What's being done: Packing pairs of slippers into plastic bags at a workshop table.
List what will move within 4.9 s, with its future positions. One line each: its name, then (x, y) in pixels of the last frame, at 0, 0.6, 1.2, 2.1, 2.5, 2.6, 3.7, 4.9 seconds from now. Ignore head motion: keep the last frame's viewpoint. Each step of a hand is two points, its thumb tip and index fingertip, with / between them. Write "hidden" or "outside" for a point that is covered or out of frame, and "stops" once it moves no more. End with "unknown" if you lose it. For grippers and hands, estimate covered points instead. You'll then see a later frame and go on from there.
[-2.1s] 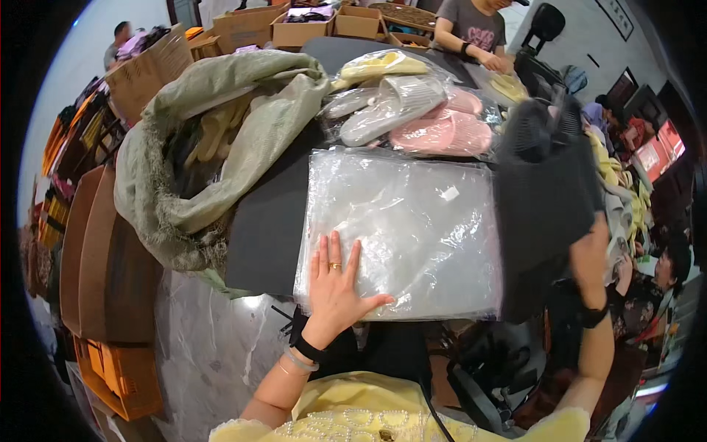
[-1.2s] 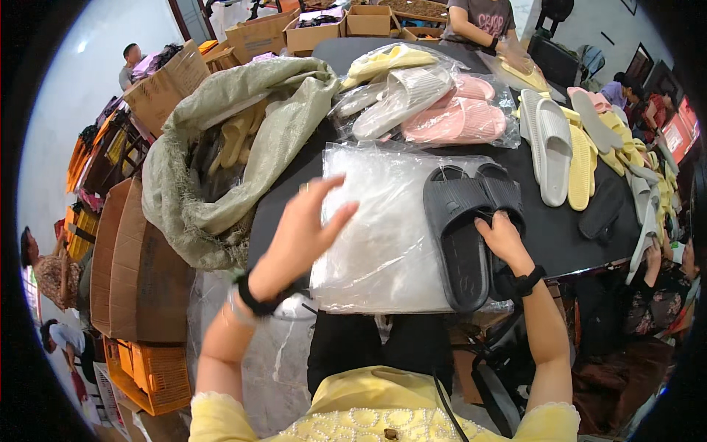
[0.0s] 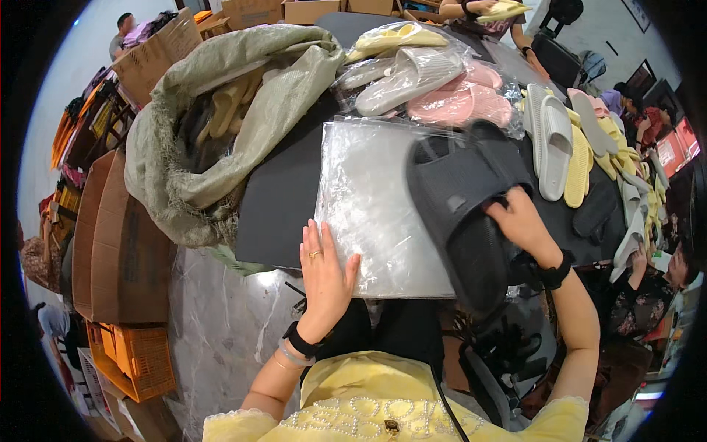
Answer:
pair of black slippers: (470, 208) (443, 200) (473, 184) stops
left hand: (355, 257)/(323, 226) (346, 257)/(319, 226) (357, 256)/(326, 224) (235, 134)/(232, 138) (246, 158)/(244, 153) (232, 135)/(224, 135) (184, 158)/(180, 153) (448, 106)/(463, 72)
right hand: (486, 204)/(488, 197) (449, 195)/(460, 189) (406, 380)/(373, 343) (395, 145)/(386, 147) (394, 146)/(387, 148) (397, 147)/(389, 149) (397, 150)/(390, 152) (390, 149)/(386, 153)

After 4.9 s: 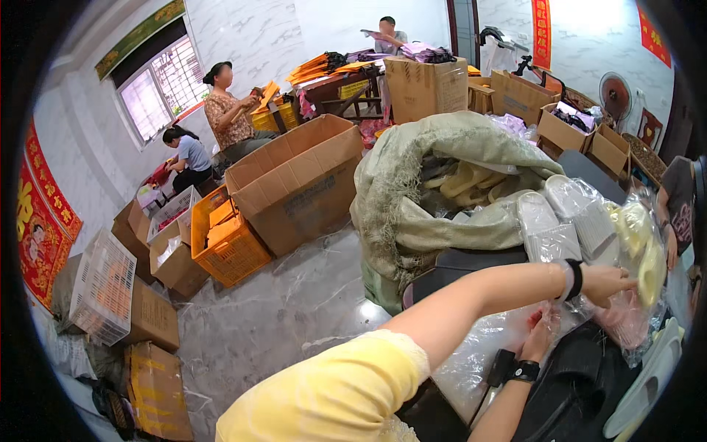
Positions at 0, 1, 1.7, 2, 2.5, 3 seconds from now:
green woven sack: (442, 199) (448, 193) (439, 193) (440, 193) (436, 191) (420, 188)
left hand: (608, 304)/(636, 280) (459, 229)/(459, 214) (428, 248)/(438, 221) (433, 246)/(432, 242) (440, 262)/(440, 259) (419, 270)/(423, 265)
right hand: (548, 309)/(544, 309) (553, 305)/(552, 303) (553, 304)/(553, 302) (553, 303)/(553, 302) (550, 302)/(550, 301) (535, 297)/(531, 298)

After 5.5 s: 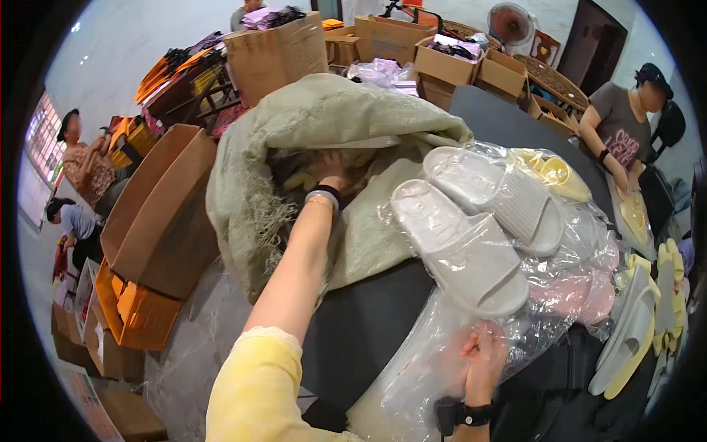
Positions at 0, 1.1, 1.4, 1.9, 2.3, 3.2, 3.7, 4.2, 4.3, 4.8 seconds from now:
bagged pair of yellow slippers: (309, 175) (346, 166) (351, 162) (402, 121) (598, 236) (603, 234) (607, 233) (601, 234) stops
left hand: (354, 177)/(339, 147) (317, 168)/(317, 138) (325, 164)/(328, 147) (336, 119)/(347, 75) (595, 272)/(615, 240) (589, 293)/(622, 241) (606, 305)/(639, 256) (410, 290)/(413, 261) (361, 283)/(353, 252) (372, 328)/(355, 278)
right hand: (487, 328)/(482, 328) (477, 325)/(472, 322) (462, 323)/(458, 320) (460, 308)/(452, 306) (448, 306)/(443, 301) (438, 320)/(440, 317) (472, 308)/(470, 311) (486, 296)/(481, 302) stops

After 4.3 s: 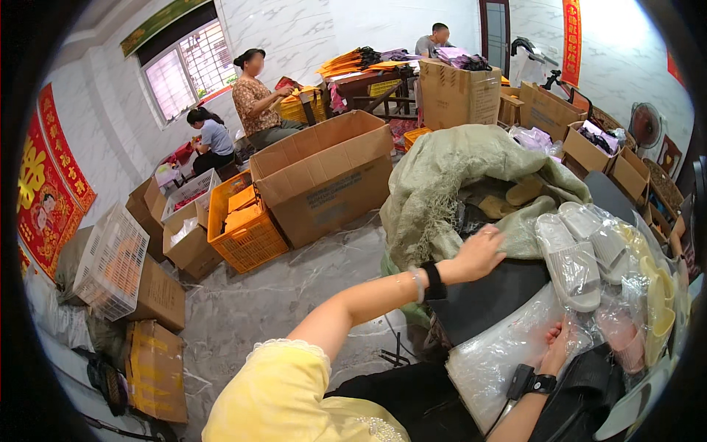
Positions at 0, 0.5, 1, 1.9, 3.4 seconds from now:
left hand: (504, 264)/(508, 241) (490, 307)/(491, 270) (488, 256)/(485, 236) (457, 225)/(458, 217) (675, 304)/(680, 307)
right hand: (567, 317)/(563, 321) (568, 320)/(565, 323) (567, 323)/(565, 323) (546, 322)/(543, 321) (545, 310)/(546, 307)

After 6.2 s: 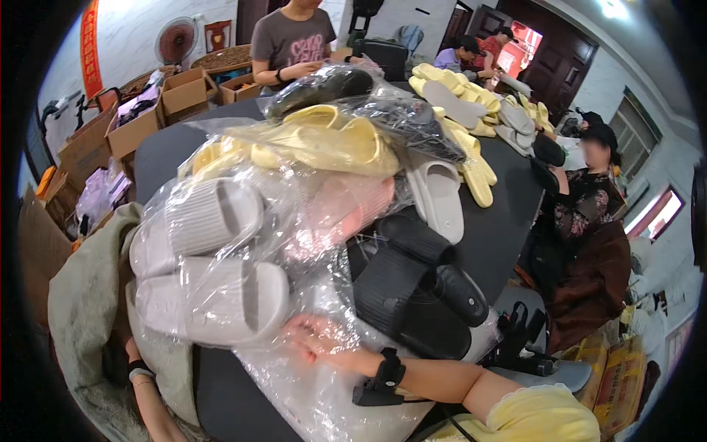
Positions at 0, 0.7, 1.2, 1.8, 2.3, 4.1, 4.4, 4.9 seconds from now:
pair of black slippers: (418, 290) (418, 290) (418, 290) (418, 290) (418, 290) (423, 289) (429, 295) (523, 265)
bunch of bagged yellow and dark slippers: hidden hidden (108, 337) (78, 98) (276, 122) (274, 132) stops
left hand: (277, 76)/(260, 78) (129, 317)/(120, 301) (76, 339)/(69, 308) unknown
right hand: (288, 332)/(281, 335) (292, 327)/(285, 323) (288, 316)/(289, 324) (271, 321)/(267, 321) (255, 339)/(252, 326) (417, 278)/(427, 252) (428, 282)/(435, 269) (524, 260)/(513, 245)

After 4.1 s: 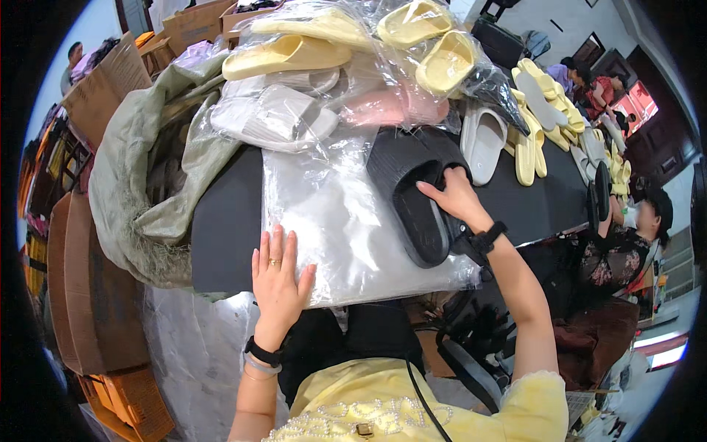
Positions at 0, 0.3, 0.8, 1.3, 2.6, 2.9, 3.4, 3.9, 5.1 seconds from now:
pair of black slippers: (422, 188) (423, 201) (514, 234) (563, 185) stops
stack of clear plastic bags: (356, 221) (356, 221) (356, 221) (356, 221) (374, 215) (375, 220) (367, 219) stops
left hand: (309, 265)/(292, 234) (300, 266)/(286, 235) (297, 268)/(280, 235) (294, 268)/(277, 236) (282, 246)/(250, 227) (278, 243)/(251, 222) (283, 245)/(262, 216) (325, 255)/(305, 222) (324, 261)/(306, 227)
right hand: (425, 186)/(445, 176) (433, 199)/(447, 198) (530, 239)/(527, 222) (478, 190)/(474, 178) (466, 260)/(469, 245) (464, 266)/(467, 250) (503, 263)/(526, 236) (386, 160)/(361, 159) (400, 161)/(380, 158)

